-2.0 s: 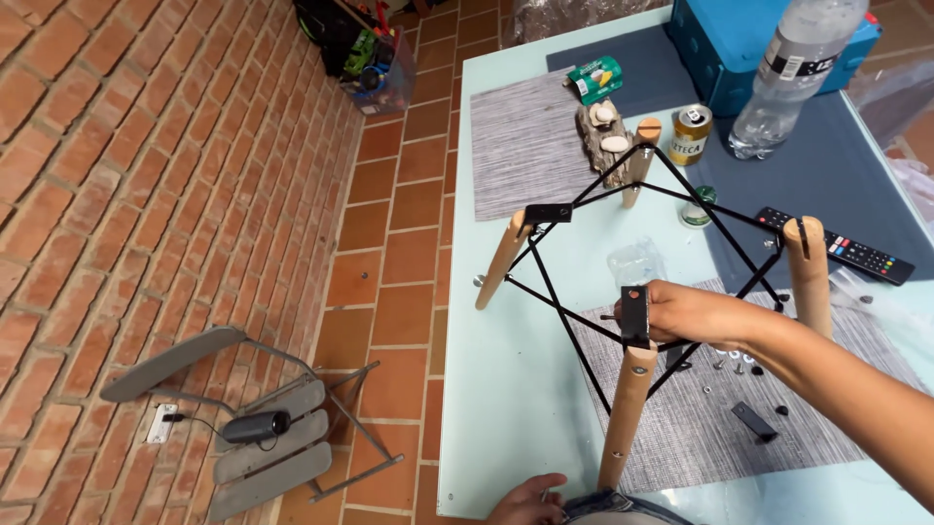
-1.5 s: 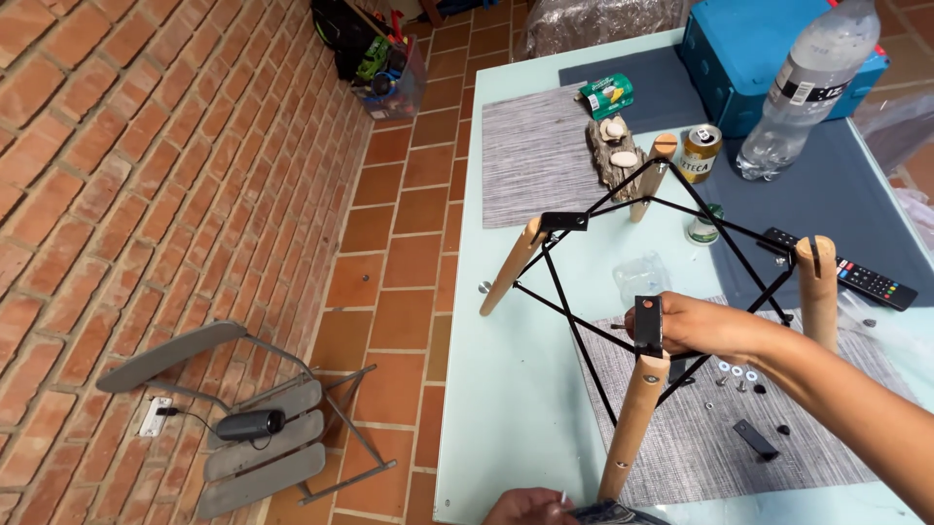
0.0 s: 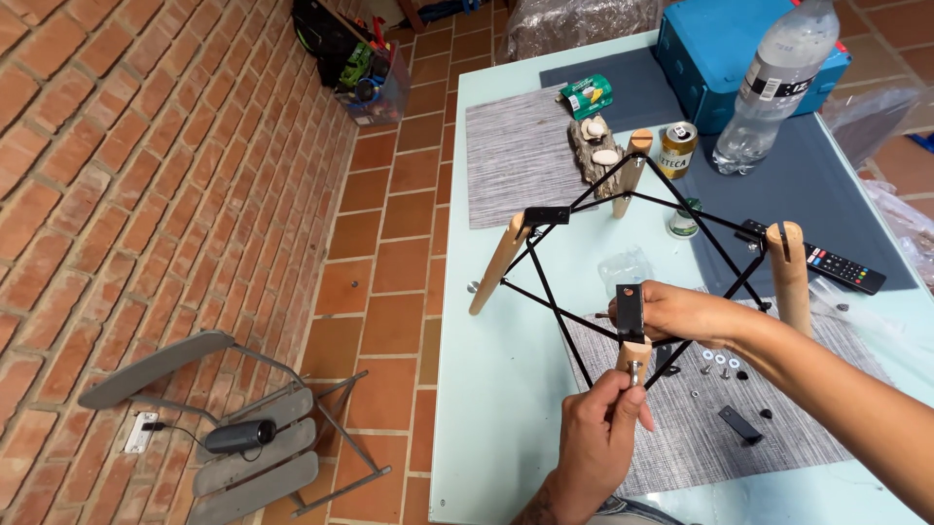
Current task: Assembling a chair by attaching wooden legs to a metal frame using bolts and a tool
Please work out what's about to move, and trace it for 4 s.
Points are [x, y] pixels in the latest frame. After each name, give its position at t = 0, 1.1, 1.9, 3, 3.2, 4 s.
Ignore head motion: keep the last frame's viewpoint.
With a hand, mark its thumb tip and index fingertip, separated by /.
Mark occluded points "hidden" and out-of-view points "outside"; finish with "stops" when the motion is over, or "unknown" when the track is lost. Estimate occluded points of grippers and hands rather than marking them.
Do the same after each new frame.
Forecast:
left hand: [638, 386]/[636, 408] [632, 378]/[604, 403] [637, 387]/[625, 413] [651, 391]/[666, 408] [652, 392]/[666, 409] [649, 384]/[674, 403]

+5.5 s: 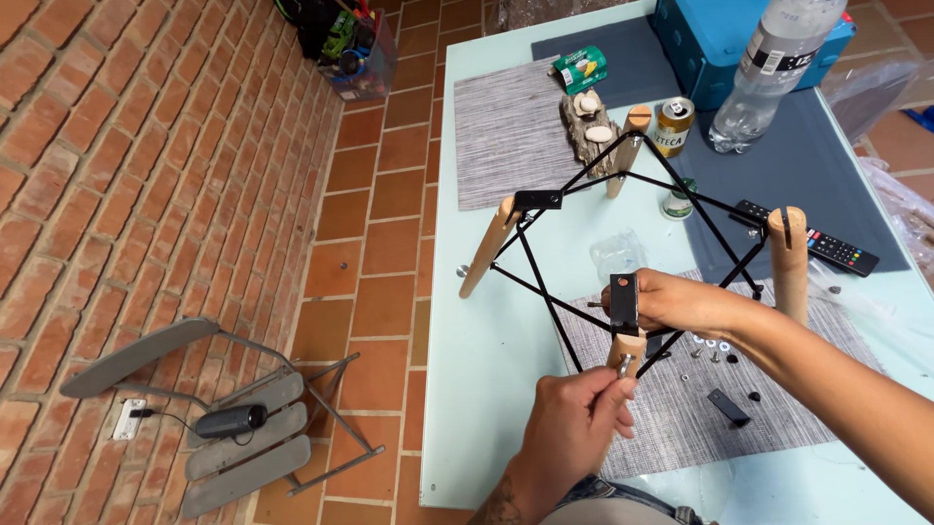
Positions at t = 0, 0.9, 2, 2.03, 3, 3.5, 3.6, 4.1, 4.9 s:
left hand: [630, 382]/[624, 410] [635, 385]/[611, 413] [639, 388]/[626, 414] [642, 387]/[629, 415] [644, 380]/[650, 405] [644, 376]/[673, 394] [644, 377]/[673, 393] [640, 376]/[662, 400] [637, 383]/[651, 410]

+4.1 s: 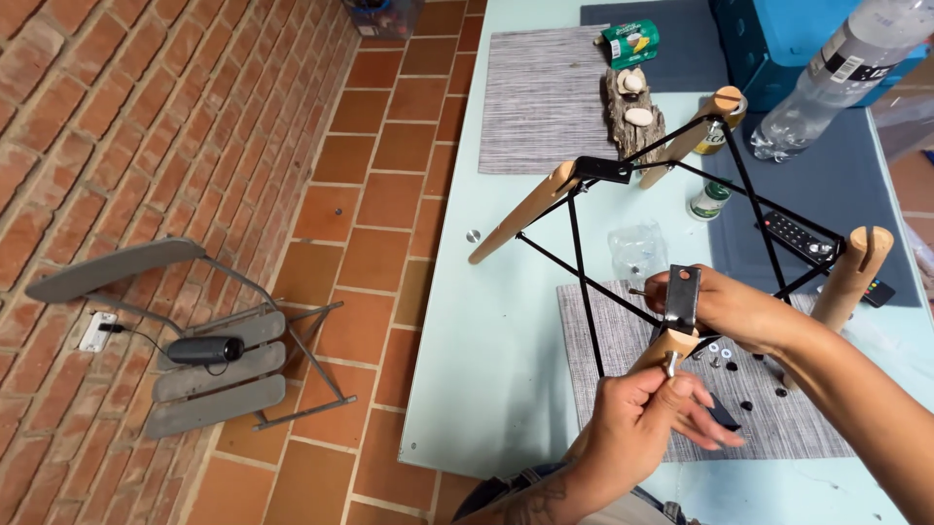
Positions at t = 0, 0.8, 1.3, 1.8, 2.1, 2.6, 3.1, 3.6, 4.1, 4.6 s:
silver hex key: [671, 365] [675, 369] [674, 367] [668, 365] [668, 366] [663, 371] [644, 380] [669, 374] [682, 380] [681, 380]
left hand: [693, 378]/[711, 405] [691, 384]/[697, 414] [695, 379]/[716, 403] [692, 379]/[707, 398] [694, 378]/[700, 407] [678, 385]/[694, 404] [675, 381]/[657, 370] [677, 369]/[665, 370] [697, 368]/[670, 397] [696, 367]/[662, 400]
right hand: [661, 298]/[659, 313] [661, 297]/[677, 315] [659, 292]/[670, 312] [653, 289]/[669, 311] [653, 290]/[668, 312] [651, 293]/[667, 315] [653, 294]/[672, 314] stops

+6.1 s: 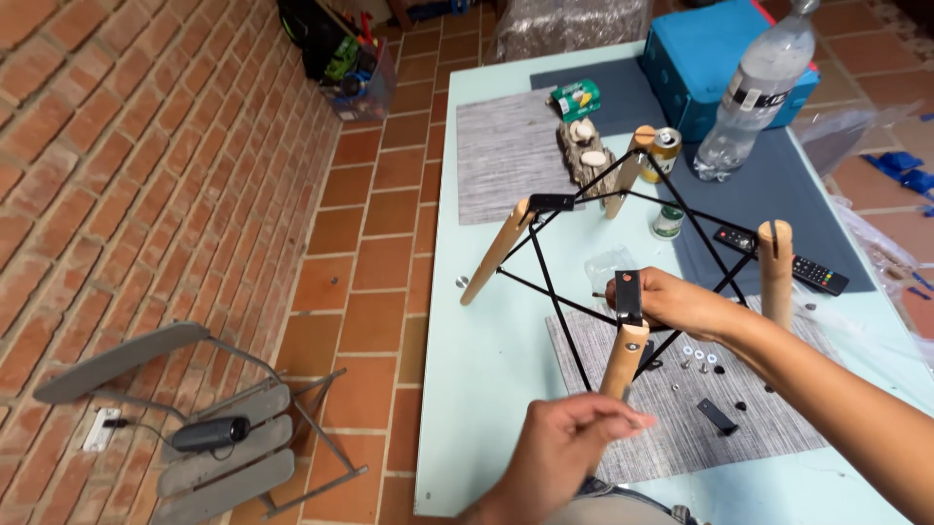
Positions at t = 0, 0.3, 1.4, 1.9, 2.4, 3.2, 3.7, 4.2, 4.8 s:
silver hex key: [625, 397] [623, 370] [637, 386] [635, 377] [638, 381] [637, 388] [642, 397] [635, 395] [630, 385]
black metal L-bracket: [628, 295] [628, 293] [628, 298] [629, 301] [629, 307] stops
left hand: [630, 417]/[643, 420] [642, 393]/[655, 390] [649, 407]/[669, 402] [640, 377]/[661, 398] [644, 382]/[661, 403] [638, 388]/[628, 394] [638, 385]/[634, 384] [630, 383]/[627, 374] [643, 397]/[653, 400]

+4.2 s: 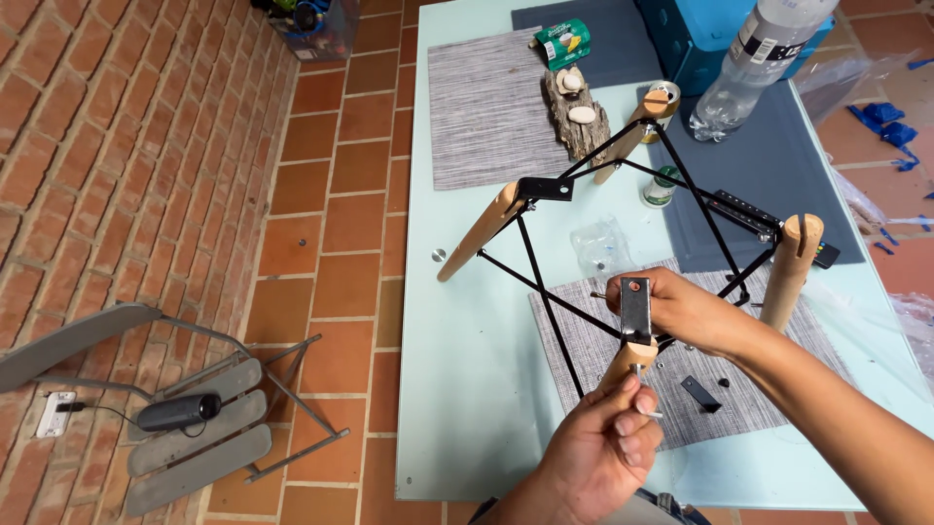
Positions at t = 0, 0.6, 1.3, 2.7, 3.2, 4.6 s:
black metal L-bracket: [635, 308] [633, 305] [640, 306] [623, 305] [626, 308] [590, 330]
left hand: [636, 386]/[633, 376] [655, 408]/[663, 408] [645, 420]/[606, 326] [645, 392]/[653, 406] [648, 390]/[651, 408] [649, 402]/[641, 377]
right hand: [613, 300]/[633, 317] [610, 299]/[638, 314] [621, 311]/[636, 322] [610, 302]/[648, 325] [593, 285]/[637, 314] [606, 295]/[635, 315]

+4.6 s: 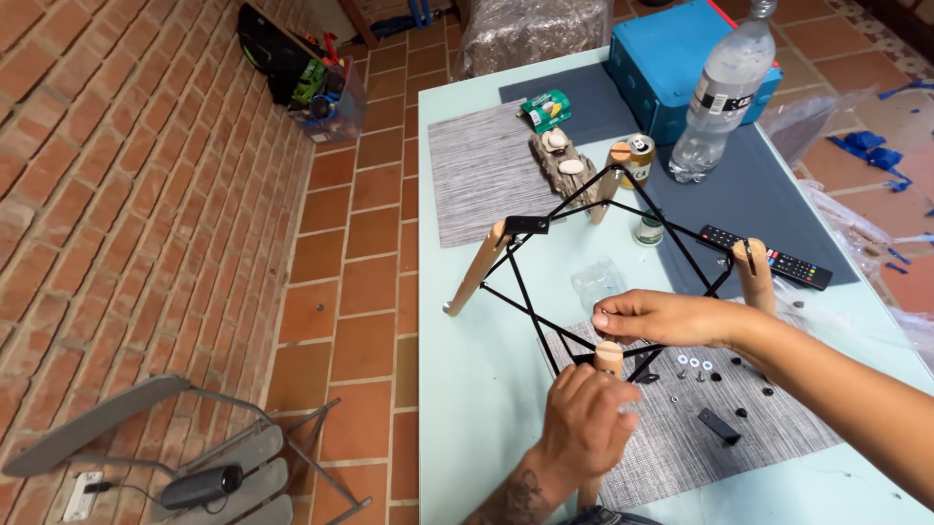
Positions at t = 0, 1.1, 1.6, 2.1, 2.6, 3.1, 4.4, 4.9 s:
silver hex key: [628, 407] [602, 392] [601, 393] [602, 391] [599, 379] hidden hidden hidden
black metal L-bracket: [584, 359] [595, 314] [606, 318] [606, 317] [607, 318] [616, 324] [617, 332] [608, 332]
left hand: [635, 418]/[630, 397] [638, 408]/[581, 328] [637, 409]/[593, 331] [640, 411]/[572, 340] [627, 423]/[595, 415] [658, 431]/[605, 417] [631, 443]/[587, 424] [631, 449]/[587, 424]
right hand: [594, 325]/[624, 342] [610, 334]/[602, 342] [615, 335]/[599, 339] [612, 318]/[620, 333] [606, 318]/[611, 333] [627, 329]/[615, 343] [615, 339]/[596, 352] [608, 332]/[593, 345]

